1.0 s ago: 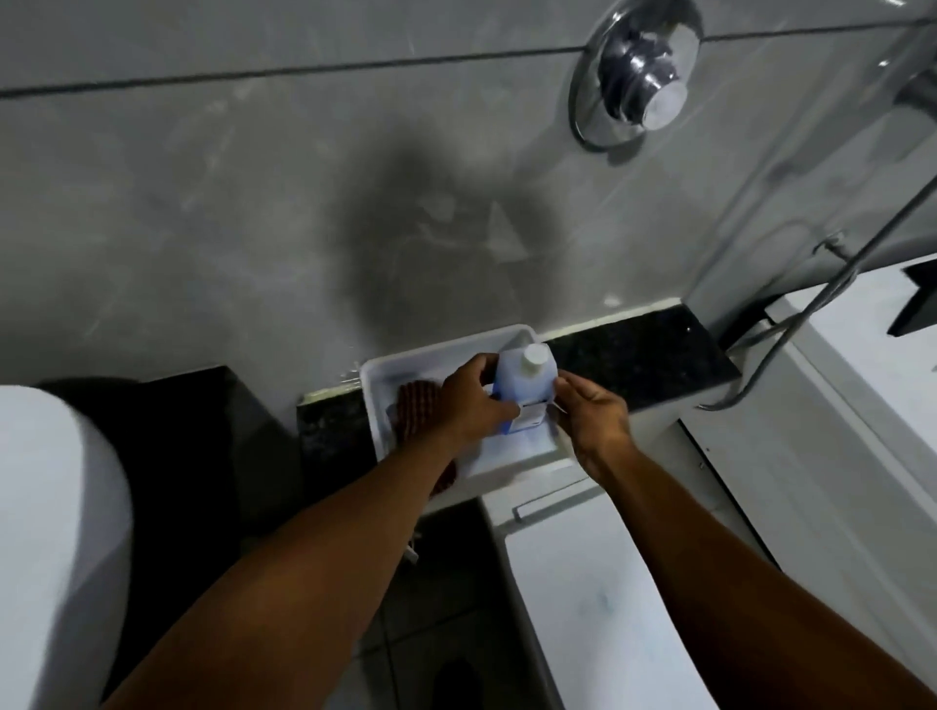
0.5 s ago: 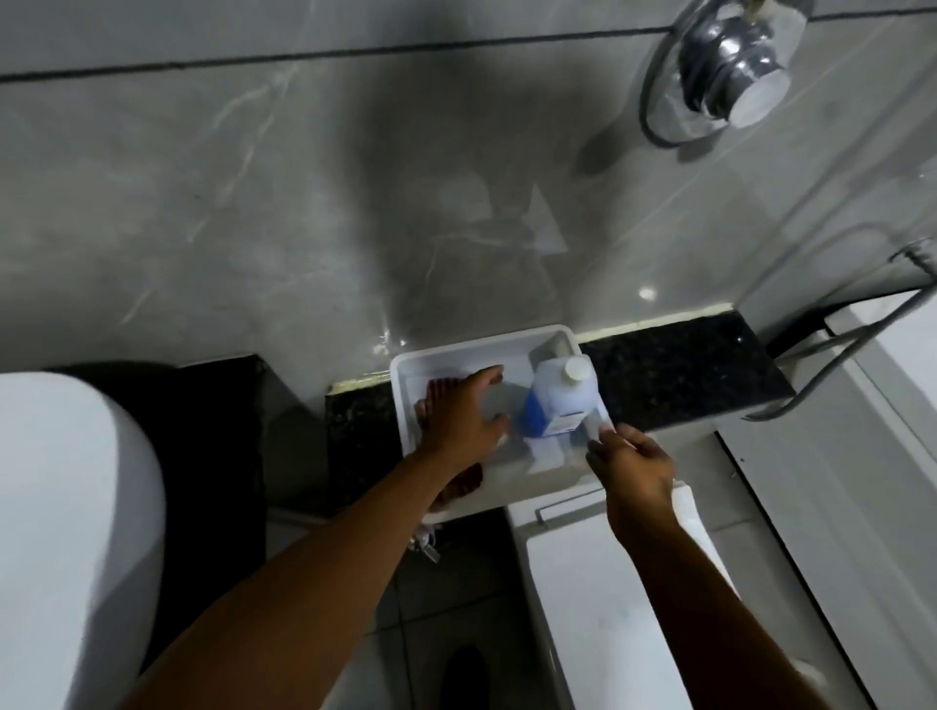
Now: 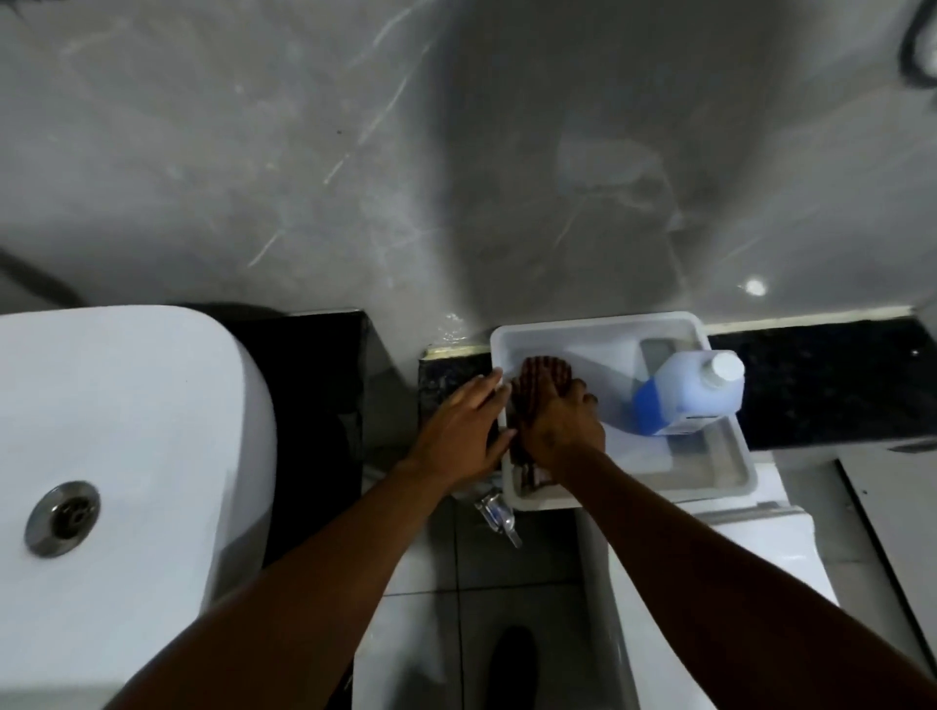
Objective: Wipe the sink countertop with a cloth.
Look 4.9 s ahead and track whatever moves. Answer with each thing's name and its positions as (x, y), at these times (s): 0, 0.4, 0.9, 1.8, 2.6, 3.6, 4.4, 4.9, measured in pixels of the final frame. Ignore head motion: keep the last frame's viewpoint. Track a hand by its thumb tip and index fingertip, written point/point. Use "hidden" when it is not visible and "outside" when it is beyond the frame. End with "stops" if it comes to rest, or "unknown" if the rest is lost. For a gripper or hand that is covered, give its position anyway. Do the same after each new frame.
red and white checked cloth: (539, 395) (555, 428) outside outside outside outside outside outside
left hand: (515, 427)/(505, 378) (508, 444)/(493, 384) outside outside outside outside outside outside
right hand: (513, 420)/(544, 367) (535, 391)/(560, 384) outside outside outside outside outside outside

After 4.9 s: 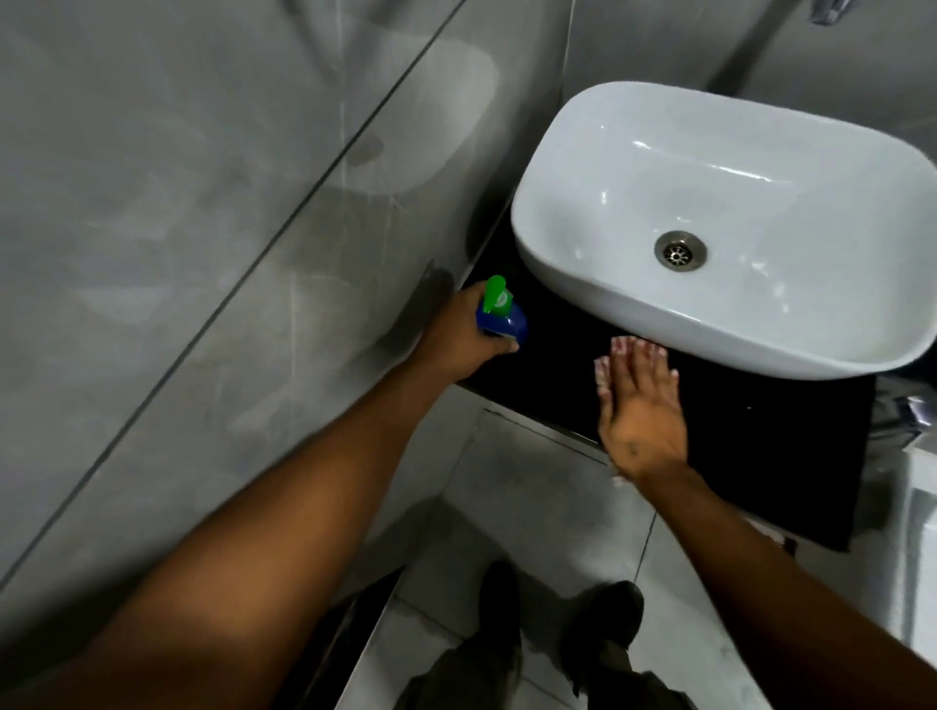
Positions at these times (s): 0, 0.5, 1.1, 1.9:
red and white checked cloth: (615, 373) (636, 388) (795, 442) outside
left hand: (514, 351)/(503, 309) (514, 361)/(482, 320) (704, 462)/(700, 412) (850, 474)/(855, 423)
right hand: (610, 389)/(625, 347) (618, 405)/(644, 362) (781, 461)/(802, 418) outside

